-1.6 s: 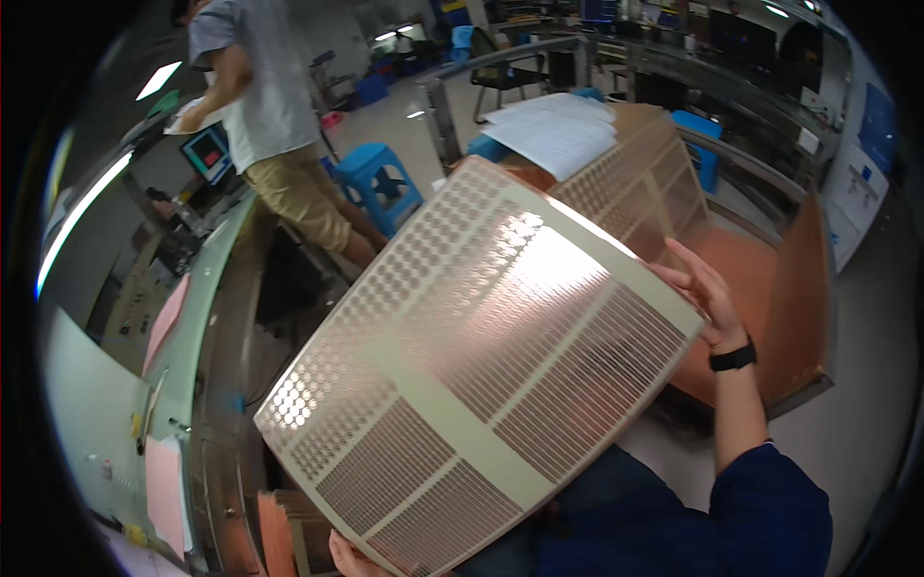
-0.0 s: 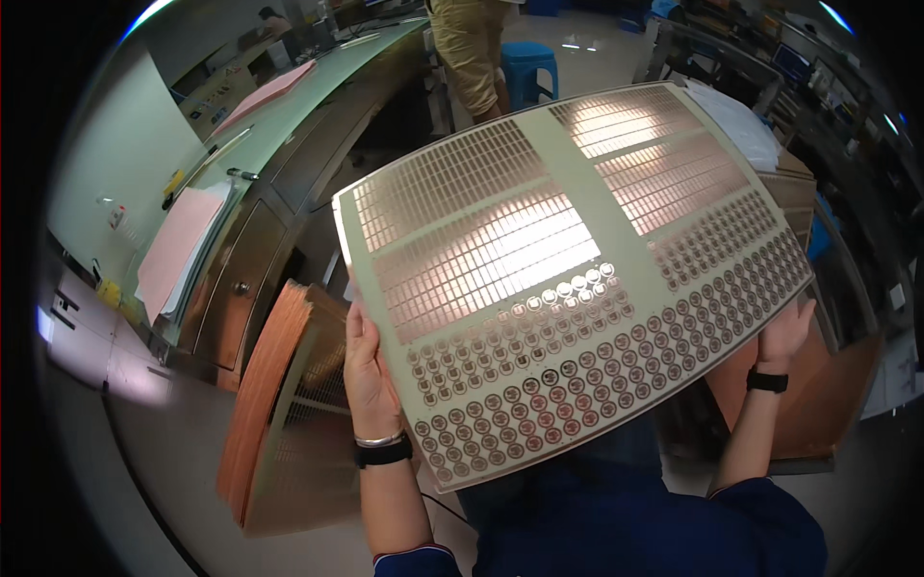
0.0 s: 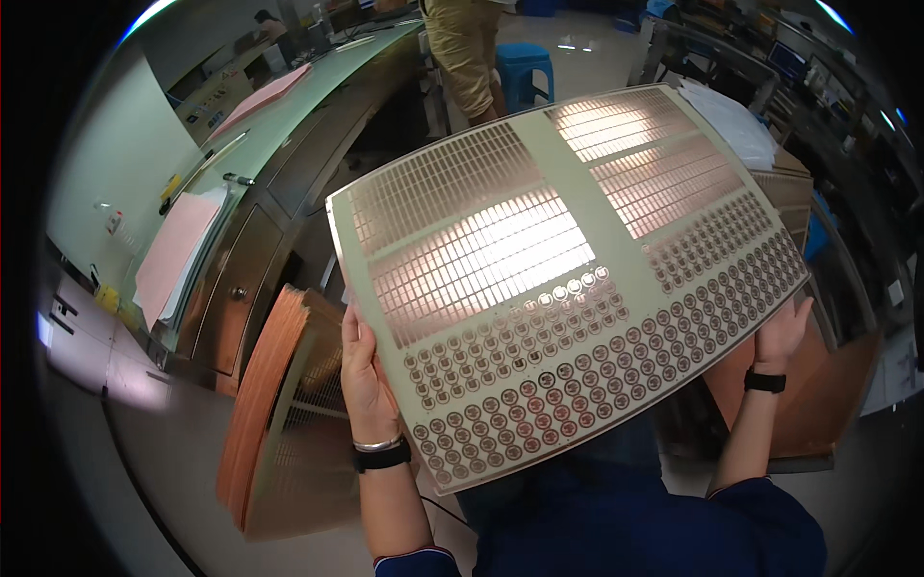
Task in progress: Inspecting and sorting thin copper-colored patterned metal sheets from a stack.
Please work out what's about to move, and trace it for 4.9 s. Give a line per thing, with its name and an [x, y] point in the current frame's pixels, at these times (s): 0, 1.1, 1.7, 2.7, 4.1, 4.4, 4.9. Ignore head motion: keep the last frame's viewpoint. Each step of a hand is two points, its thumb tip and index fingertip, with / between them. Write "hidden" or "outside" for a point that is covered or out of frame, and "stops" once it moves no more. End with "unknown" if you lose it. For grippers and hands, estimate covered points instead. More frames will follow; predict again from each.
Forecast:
copper patterned sheet: [580, 277] [606, 232] [738, 172] [751, 251] [761, 244] stops
left hand: [361, 325]/[362, 297] [376, 342]/[366, 317] [530, 339]/[521, 293] [428, 369]/[432, 354] [650, 424]/[682, 394] stops
right hand: [804, 293]/[783, 264] [780, 305]/[777, 280] [838, 308]/[835, 274] [823, 250]/[813, 248] unknown

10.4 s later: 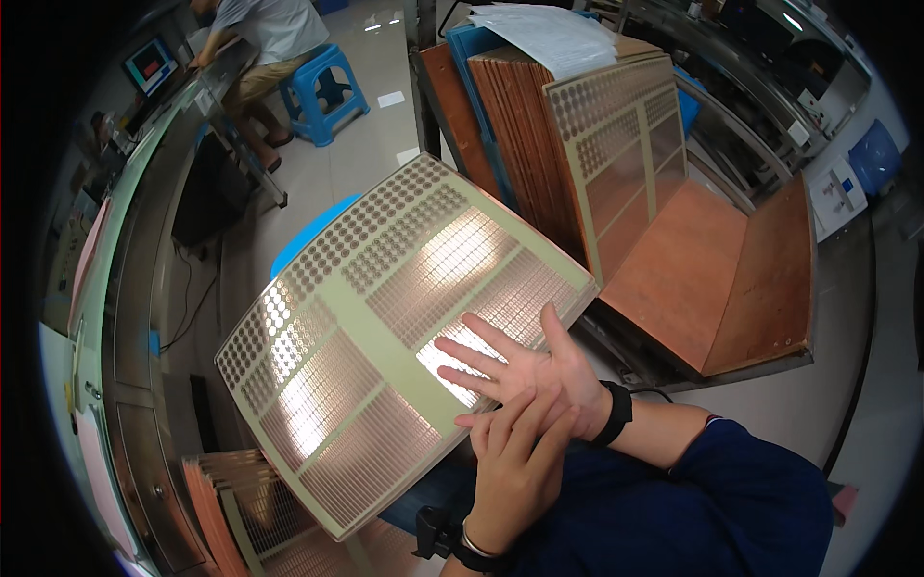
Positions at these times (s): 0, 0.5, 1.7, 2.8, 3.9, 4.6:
left hand: [558, 440]/[573, 412] [560, 437]/[574, 407] [562, 437]/[574, 408] [438, 418]/[435, 416] [306, 477]/[293, 469] [308, 477]/[292, 471]

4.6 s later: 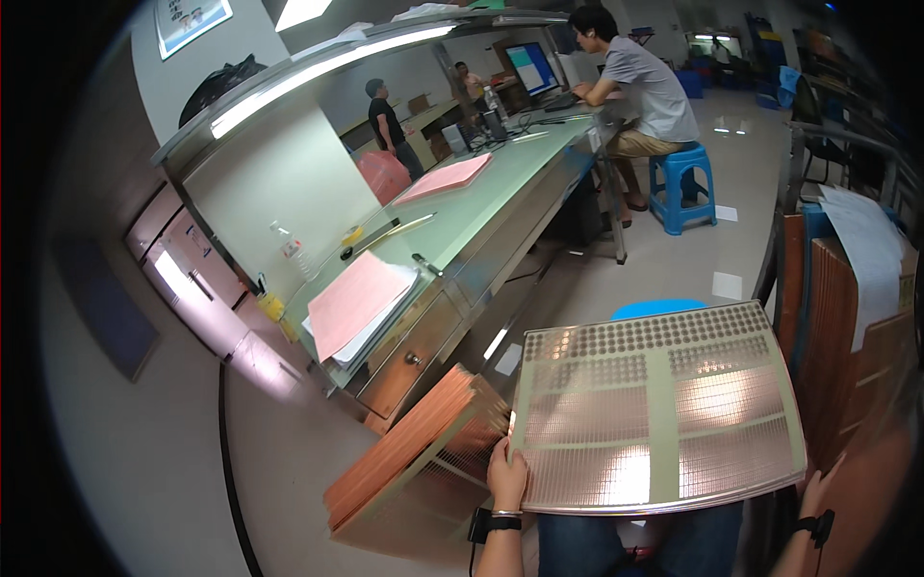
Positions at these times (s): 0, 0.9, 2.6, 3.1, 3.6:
left hand: [511, 454]/[502, 441] [510, 451]/[501, 440] [491, 442]/[491, 444] [482, 429]/[487, 430] [460, 454]/[477, 456]
right hand: [823, 463]/[845, 445] [811, 451]/[843, 435] [781, 466]/[795, 442] [793, 457]/[804, 435] [838, 445]/[825, 444]

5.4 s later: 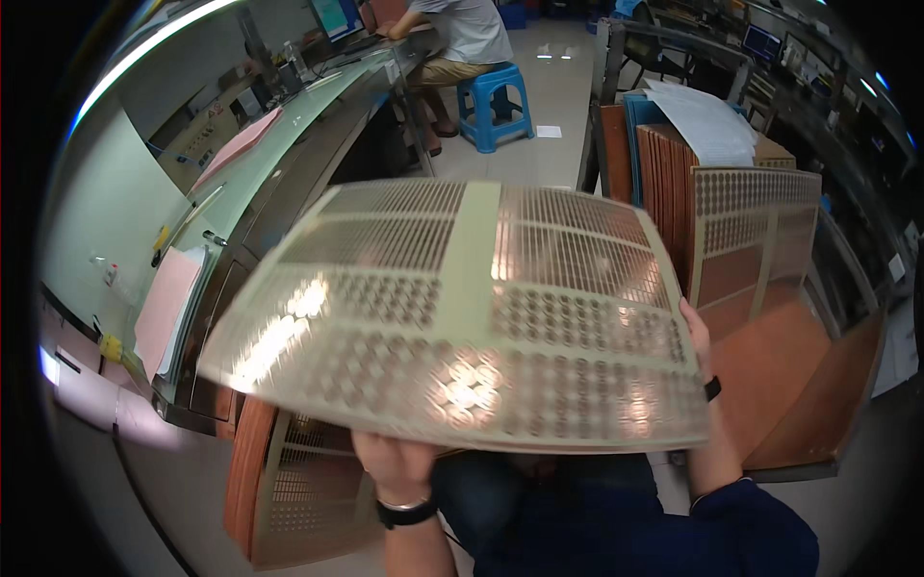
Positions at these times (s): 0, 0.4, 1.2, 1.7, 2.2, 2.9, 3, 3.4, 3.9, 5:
copper patterned sheet: [469, 281] [474, 255] [512, 323] [512, 318] [490, 243] [499, 239] [508, 269] [543, 349] [578, 346] [547, 367]
left hand: [346, 406]/[369, 356] [422, 404]/[422, 371] [379, 430]/[390, 407] [363, 428]/[379, 411] [305, 434]/[343, 395] [371, 445]/[375, 411] [354, 443]/[364, 416] [339, 431]/[350, 422] [341, 430]/[349, 420] [310, 414]/[309, 396]
right hand: [678, 301]/[654, 294] [723, 317]/[689, 300] [677, 330]/[650, 318] [678, 316]/[648, 320] [649, 295]/[620, 261] [701, 287]/[655, 272] [730, 269]/[699, 250] [756, 274]/[730, 254] [746, 285]/[717, 266] [757, 230]/[742, 211]

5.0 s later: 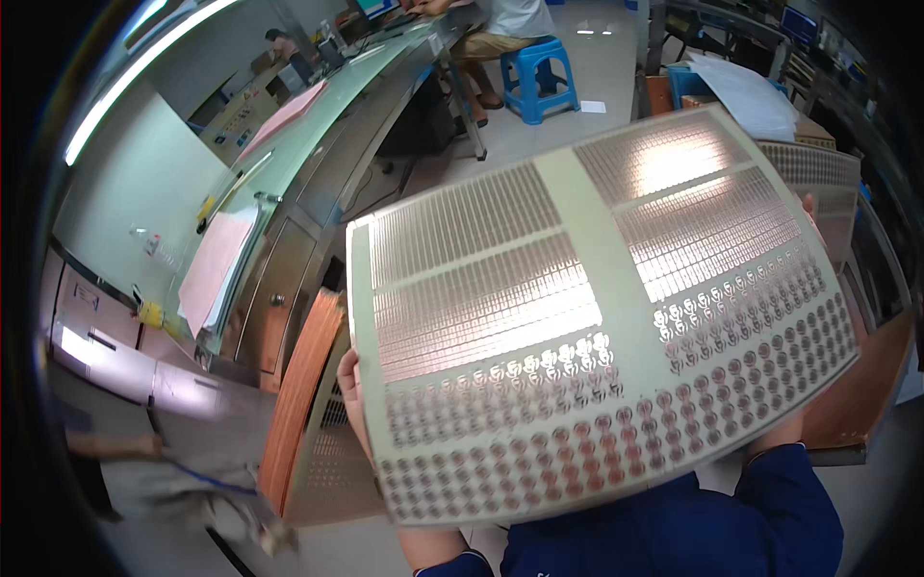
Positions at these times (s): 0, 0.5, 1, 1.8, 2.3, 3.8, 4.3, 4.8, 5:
copper patterned sheet: [606, 317] [604, 321] [608, 299] [651, 290] [654, 281] [567, 226] [556, 269] [549, 280] [559, 277]
left hand: [360, 363]/[361, 346] [389, 379]/[411, 347] [392, 389]/[405, 363] [416, 384]/[420, 366] [411, 385]/[416, 361] [507, 324]/[502, 295] [490, 342]/[487, 318] [460, 343]/[449, 324] [450, 343]/[439, 319]
right hand: [804, 201]/[790, 181] [779, 237]/[763, 222] [773, 246]/[756, 232] [777, 255]/[758, 240] [785, 261]/[766, 246] [716, 322]/[717, 281] [738, 325]/[729, 322] [734, 335]/[725, 338] [742, 335]/[733, 335]

